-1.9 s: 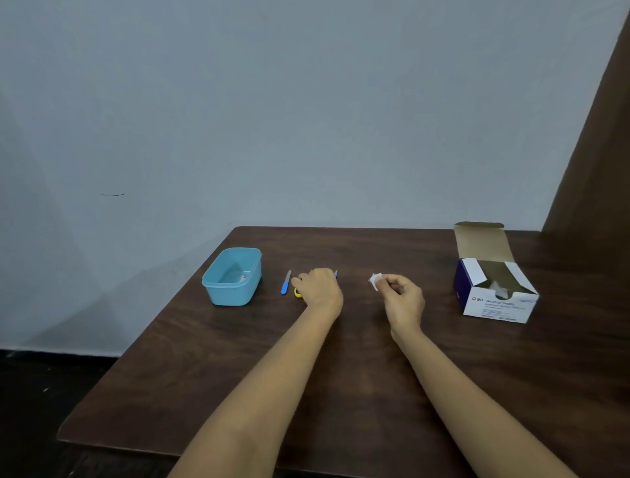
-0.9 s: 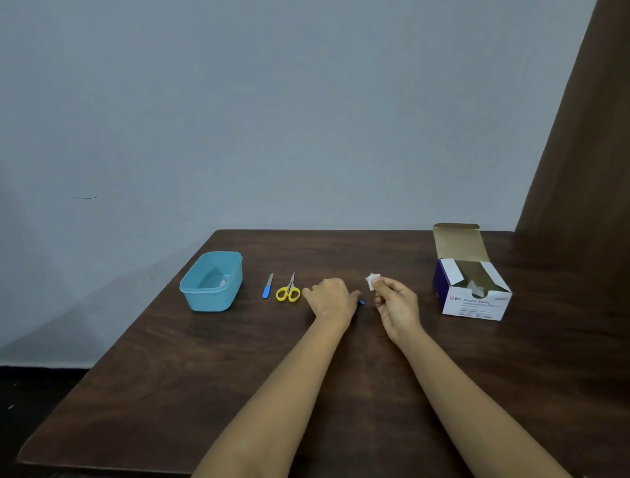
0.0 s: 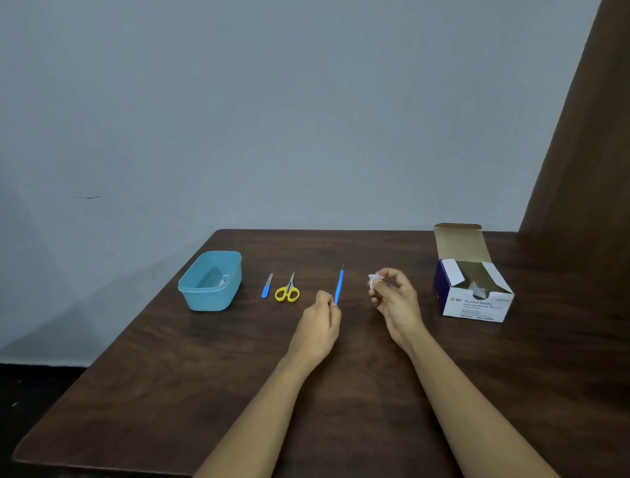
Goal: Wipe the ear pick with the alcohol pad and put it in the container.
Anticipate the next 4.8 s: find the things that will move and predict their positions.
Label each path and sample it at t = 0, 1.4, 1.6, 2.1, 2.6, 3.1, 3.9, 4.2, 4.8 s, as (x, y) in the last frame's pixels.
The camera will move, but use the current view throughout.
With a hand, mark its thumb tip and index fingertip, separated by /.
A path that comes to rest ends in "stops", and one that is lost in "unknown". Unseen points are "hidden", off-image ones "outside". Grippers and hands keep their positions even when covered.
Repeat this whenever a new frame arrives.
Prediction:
white alcohol pad: (374, 281) (365, 278) (368, 278) (368, 288) (358, 304) (371, 286) (366, 297) (374, 285) (376, 276)
blue ear pick: (340, 285) (358, 307) (360, 309) (349, 306) (339, 312) (349, 306) (340, 311) (351, 308) (354, 304)
left hand: (333, 301)/(334, 307) (341, 308)/(341, 309) (342, 308)/(342, 309) (323, 293)/(328, 293) (313, 292)/(321, 290) (327, 292)/(332, 290) (323, 293)/(326, 292) (331, 296)/(334, 297) (346, 305)/(348, 308)
right hand: (373, 283)/(375, 275) (369, 286)/(368, 274) (368, 284)/(370, 276) (366, 290)/(370, 278) (360, 302)/(358, 299) (373, 280)/(366, 281) (368, 292)/(365, 299) (376, 280)/(371, 282) (376, 277)/(380, 271)

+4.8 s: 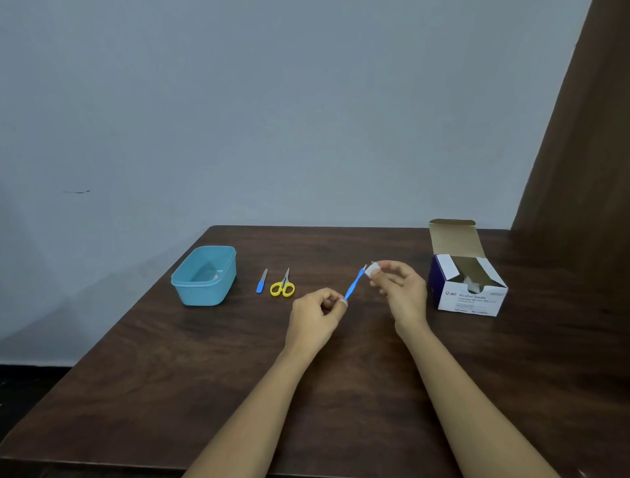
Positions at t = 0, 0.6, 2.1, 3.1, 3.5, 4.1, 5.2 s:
white alcohol pad: (372, 270) (347, 287) (349, 280) (360, 275) (352, 276) (348, 285) (342, 293)
blue ear pick: (354, 284) (345, 294) (345, 287) (352, 284) (352, 276) (353, 284) (365, 276)
left hand: (343, 299)/(345, 302) (337, 299)/(340, 300) stops
right hand: (372, 271)/(376, 265) (350, 285)/(346, 281) (355, 279)/(349, 276) (367, 274)/(359, 268) (356, 277)/(353, 271) (353, 280)/(352, 276) (346, 288)/(342, 286)

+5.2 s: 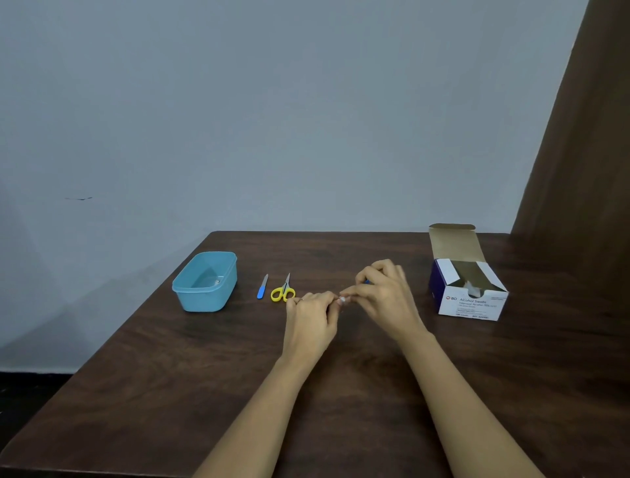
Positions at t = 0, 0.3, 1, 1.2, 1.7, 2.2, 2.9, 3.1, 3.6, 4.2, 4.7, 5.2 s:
white alcohol pad: (343, 299) (361, 291) (351, 294) (357, 287) (376, 266) (359, 272) (348, 276) (349, 276) (357, 280) (353, 296) (347, 312) (342, 312)
blue ear pick: (365, 282) (355, 296) (346, 296) (351, 290) (364, 274) (346, 278) (336, 279) (335, 278) (324, 278) (326, 285) stops
left hand: (334, 301)/(337, 310) (337, 299)/(342, 304) (335, 296)/(341, 311) (335, 297)/(339, 309) (327, 282)/(345, 298) (337, 287)/(344, 290) (334, 281)/(337, 284) (329, 279)/(333, 282) (317, 273)/(320, 276) (320, 279)/(321, 271) (322, 283)/(328, 281) (322, 282)/(326, 278)
right hand: (347, 293)/(343, 291) (363, 291)/(361, 284) (354, 294)/(353, 288) (344, 291)/(343, 290) (372, 264)/(369, 261) (355, 269)/(356, 269) (349, 276)/(348, 275) (349, 271)/(349, 270) (355, 280)/(349, 280) (351, 295)/(350, 296) (342, 309)/(339, 310) (338, 302)/(334, 317)

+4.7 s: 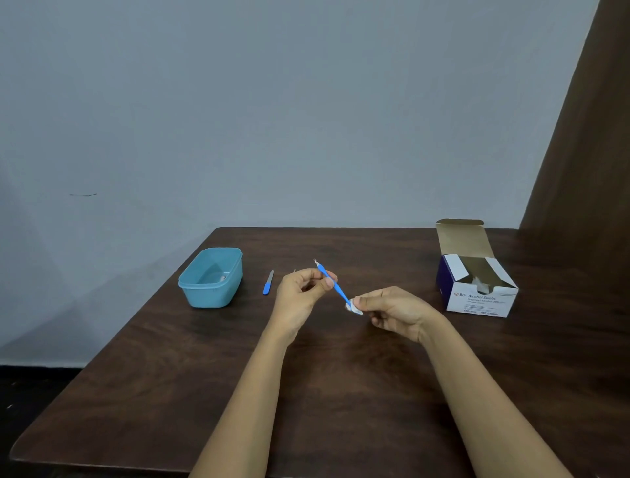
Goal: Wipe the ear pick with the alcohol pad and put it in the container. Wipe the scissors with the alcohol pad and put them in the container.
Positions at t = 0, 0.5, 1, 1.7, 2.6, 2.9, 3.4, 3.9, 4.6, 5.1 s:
white alcohol pad: (353, 307) (349, 307) (343, 302) (337, 306) (329, 302) (328, 303) (331, 296) (346, 284) (352, 287) (359, 281)
blue ear pick: (334, 283) (332, 284) (335, 285) (315, 279) (211, 276) (213, 277) stops
yellow-handled scissors: (287, 284) (287, 284) (287, 284) (287, 284) (287, 284) (287, 284) (287, 284) (287, 284) (302, 292) (315, 273)
left hand: (329, 279)/(335, 276) (329, 277)/(333, 274) (334, 281)/(338, 278) (310, 269)/(317, 274) (217, 267)/(201, 248) (217, 274)/(205, 257) (218, 261)/(205, 248) (290, 259)/(279, 258) (293, 288)/(288, 281) (314, 276)/(313, 280)
right hand: (349, 305)/(345, 306) (345, 297)/(341, 312) (339, 291)/(334, 304) (334, 297)/(331, 309) (331, 290)/(331, 299) (329, 292)/(329, 302) (334, 287)/(330, 295) (351, 284)/(347, 286) (357, 289)/(353, 279) (357, 282)/(356, 276)

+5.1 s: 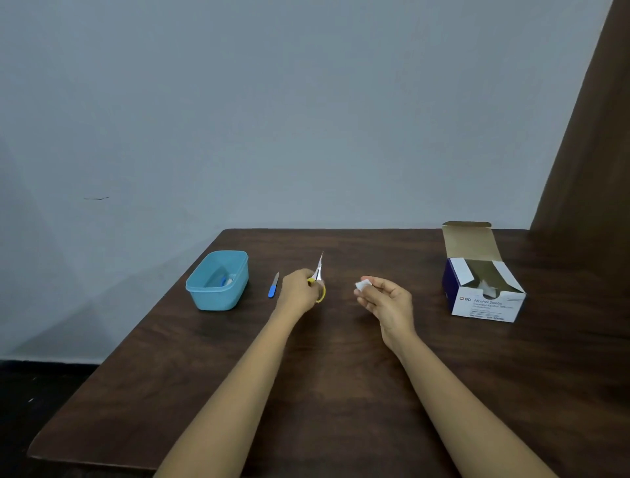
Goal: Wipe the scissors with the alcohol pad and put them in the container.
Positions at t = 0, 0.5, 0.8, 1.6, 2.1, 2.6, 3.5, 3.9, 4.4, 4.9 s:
white alcohol pad: (363, 285) (369, 285) (369, 283) (361, 291) (362, 297) (365, 293) (337, 321) (340, 319) (337, 314) (340, 314)
yellow-handled scissors: (318, 278) (343, 301) (343, 298) (336, 286) (333, 294) (332, 300) (335, 321) stops
left hand: (318, 280)/(318, 283) (349, 304)/(347, 305) (345, 300)/(348, 301) (317, 288)/(321, 285) (305, 284)/(310, 287) (304, 286)/(310, 286) (317, 286)/(325, 288) (323, 283)/(329, 287) stops
right hand: (361, 286)/(361, 279) (366, 283)/(365, 289) (365, 282)/(365, 290) (357, 295)/(366, 297) (356, 300)/(360, 301) (362, 296)/(367, 298) (339, 317)/(338, 324) (341, 310)/(344, 324) (343, 315)/(339, 321) (340, 313)/(334, 320)

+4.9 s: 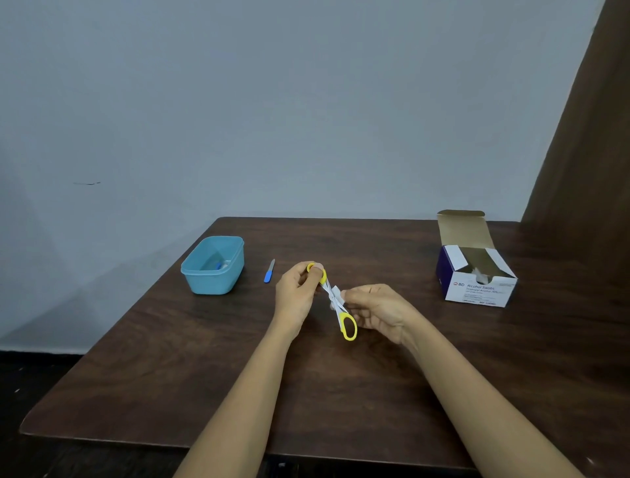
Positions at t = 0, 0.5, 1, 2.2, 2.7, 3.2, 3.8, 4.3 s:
white alcohol pad: (337, 297) (330, 303) (329, 302) (329, 295) (334, 296) (339, 291) (347, 275) (347, 284)
yellow-handled scissors: (334, 300) (330, 298) (327, 297) (331, 297) (335, 295) (351, 306) (351, 306) (342, 295)
left hand: (318, 264)/(325, 269) (313, 262)/(319, 265) (309, 261)/(315, 266) (313, 262)/(319, 266) (315, 261)/(322, 263) (327, 265)/(333, 263) (333, 262)/(340, 272) (318, 257)/(323, 261)
right hand: (337, 296)/(331, 303) (331, 302)/(330, 307) (329, 299)/(330, 308) (331, 294)/(329, 301) (334, 294)/(333, 301) (340, 290)/(337, 294) (346, 277)/(341, 283) (351, 282)/(348, 288)

